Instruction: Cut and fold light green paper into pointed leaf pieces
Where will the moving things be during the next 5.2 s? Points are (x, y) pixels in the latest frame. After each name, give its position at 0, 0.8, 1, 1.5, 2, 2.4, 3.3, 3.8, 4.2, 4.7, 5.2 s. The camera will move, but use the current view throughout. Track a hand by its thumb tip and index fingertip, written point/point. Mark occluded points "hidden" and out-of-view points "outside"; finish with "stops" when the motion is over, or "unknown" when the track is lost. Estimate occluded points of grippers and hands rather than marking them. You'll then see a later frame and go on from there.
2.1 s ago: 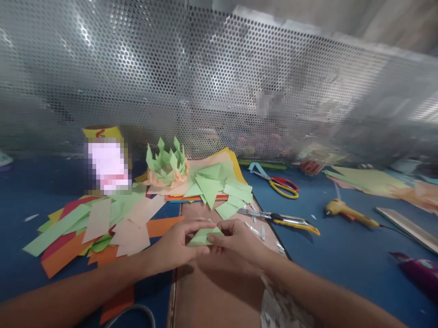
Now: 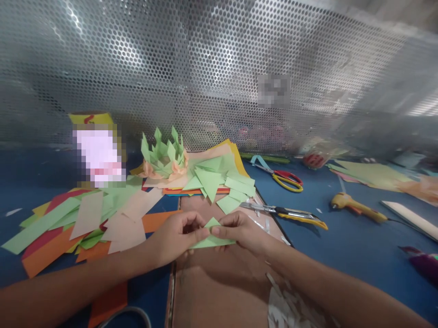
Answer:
light green folded paper triangle: (211, 236) (208, 233) (206, 225) (203, 220) (204, 221) (204, 221) (201, 231) (199, 235) (199, 240) stops
left hand: (212, 230)/(205, 234) (208, 226)/(205, 220) (210, 215)/(206, 222) (203, 209)/(200, 216) (206, 212)/(204, 216) (210, 217)/(209, 218) (208, 215)/(209, 225) (209, 215)/(206, 225) (209, 217)/(205, 227) (209, 222)/(202, 233) (210, 223)/(208, 231)
right hand: (211, 233)/(214, 244) (210, 232)/(217, 237) (210, 237)/(216, 215) (217, 222)/(221, 212) (219, 218)/(222, 213) (223, 220)/(221, 217) (219, 224)/(216, 223) (219, 223)/(216, 223) (218, 223)/(215, 223) (214, 226)/(211, 230) (212, 229)/(208, 230)

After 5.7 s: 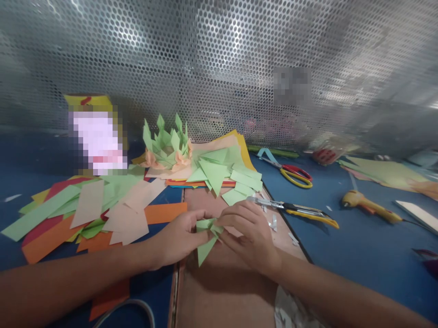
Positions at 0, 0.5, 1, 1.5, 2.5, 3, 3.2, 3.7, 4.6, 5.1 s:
light green folded paper triangle: (207, 240) (206, 228) (206, 232) (207, 233) (204, 238) (202, 241) (205, 234) (205, 225) stops
left hand: (221, 231)/(222, 224) (219, 217)/(216, 222) (220, 220)/(218, 224) (219, 227)/(215, 227) (219, 218)/(211, 230) (217, 217)/(213, 233) (218, 223)/(218, 228) (222, 229)/(220, 222) (219, 232)/(220, 220) (220, 231)/(220, 218)
right hand: (219, 224)/(216, 226) (224, 220)/(222, 218) (221, 221)/(222, 223) (219, 226)/(220, 226) (222, 232)/(215, 228) (219, 231)/(218, 233) (220, 227)/(219, 227) (222, 228)/(215, 223) (223, 235)/(212, 229) (222, 233)/(210, 226)

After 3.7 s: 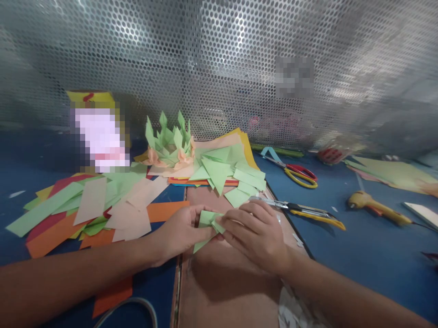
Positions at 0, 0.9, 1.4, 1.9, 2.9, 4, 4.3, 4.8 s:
light green folded paper triangle: (209, 225) (207, 224) (205, 224) (205, 224) (210, 228) (211, 235) (216, 224) (221, 228)
left hand: (226, 229)/(223, 222) (223, 232)/(224, 220) (224, 231)/(224, 218) (223, 230)/(224, 217) (226, 225)/(213, 223) (221, 225)/(213, 233) (222, 215)/(215, 220) (222, 229)/(219, 225)
right hand: (226, 228)/(219, 223) (227, 235)/(216, 229) (226, 233)/(214, 225) (228, 235)/(214, 227) (220, 221)/(224, 223) (222, 224)/(224, 228) (231, 213)/(223, 213) (222, 221)/(228, 228)

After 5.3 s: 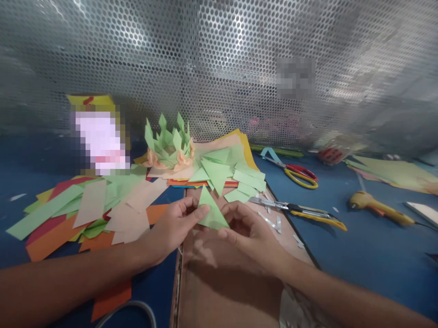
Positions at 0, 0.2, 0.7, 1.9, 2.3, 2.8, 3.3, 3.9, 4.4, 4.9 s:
light green folded paper triangle: (211, 213) (211, 210) (212, 212) (214, 232) (213, 231) (213, 231) (215, 234) (214, 233) (217, 228) (211, 208)
left hand: (214, 207)/(211, 214) (213, 205)/(211, 207) (214, 209)/(213, 210) (218, 222)/(210, 231) (218, 222)/(210, 231) (218, 222)/(214, 227) (219, 225)/(205, 235) (214, 213)/(203, 237) (219, 225)/(213, 232) (211, 203)/(214, 206)
right hand: (219, 227)/(224, 222) (223, 221)/(227, 213) (225, 221)/(222, 209) (219, 224)/(224, 231) (218, 224)/(224, 232) (219, 222)/(222, 230) (219, 224)/(222, 230) (219, 223)/(225, 230) (222, 219)/(226, 228) (224, 227)/(226, 208)

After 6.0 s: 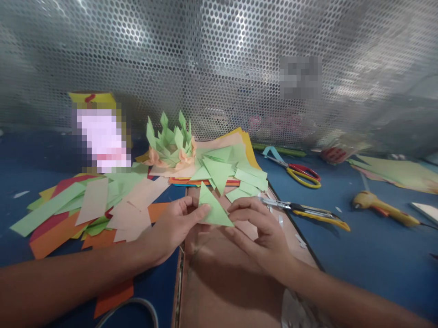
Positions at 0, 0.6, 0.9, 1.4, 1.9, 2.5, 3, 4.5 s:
left hand: (215, 204)/(210, 210) (216, 204)/(214, 208) (215, 205)/(212, 208) (214, 205)/(214, 207) (216, 207)/(213, 212) (221, 218)/(216, 203) (219, 220)/(212, 197) (221, 233)/(220, 217)
right hand: (230, 227)/(228, 222) (228, 225)/(223, 204) (228, 224)/(222, 204) (228, 228)/(225, 208) (228, 231)/(228, 228) (227, 232)/(227, 230) (225, 230)/(222, 229) (221, 229)/(218, 234)

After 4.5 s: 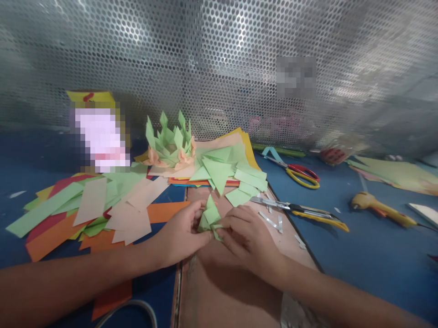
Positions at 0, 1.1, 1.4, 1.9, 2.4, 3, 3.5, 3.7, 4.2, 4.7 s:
light green folded paper triangle: (211, 219) (212, 219) (213, 219) (214, 219) (214, 219) (211, 219) (209, 220) (210, 221) (207, 226) (209, 227)
left hand: (221, 234)/(220, 218) (222, 232)/(220, 209) (221, 232)/(222, 211) (220, 229)/(220, 206) (221, 227)/(222, 214) (217, 228)/(218, 224) (219, 221)/(214, 226) (220, 224)/(217, 230) (220, 229)/(217, 231) (221, 232)/(217, 234)
right hand: (220, 229)/(218, 235) (218, 228)/(224, 238) (218, 228)/(226, 235) (218, 228)/(228, 232) (216, 234)/(225, 237) (216, 233)/(221, 237) (216, 233)/(221, 238) (216, 235)/(222, 238) (216, 236)/(223, 241) (216, 237)/(224, 242)

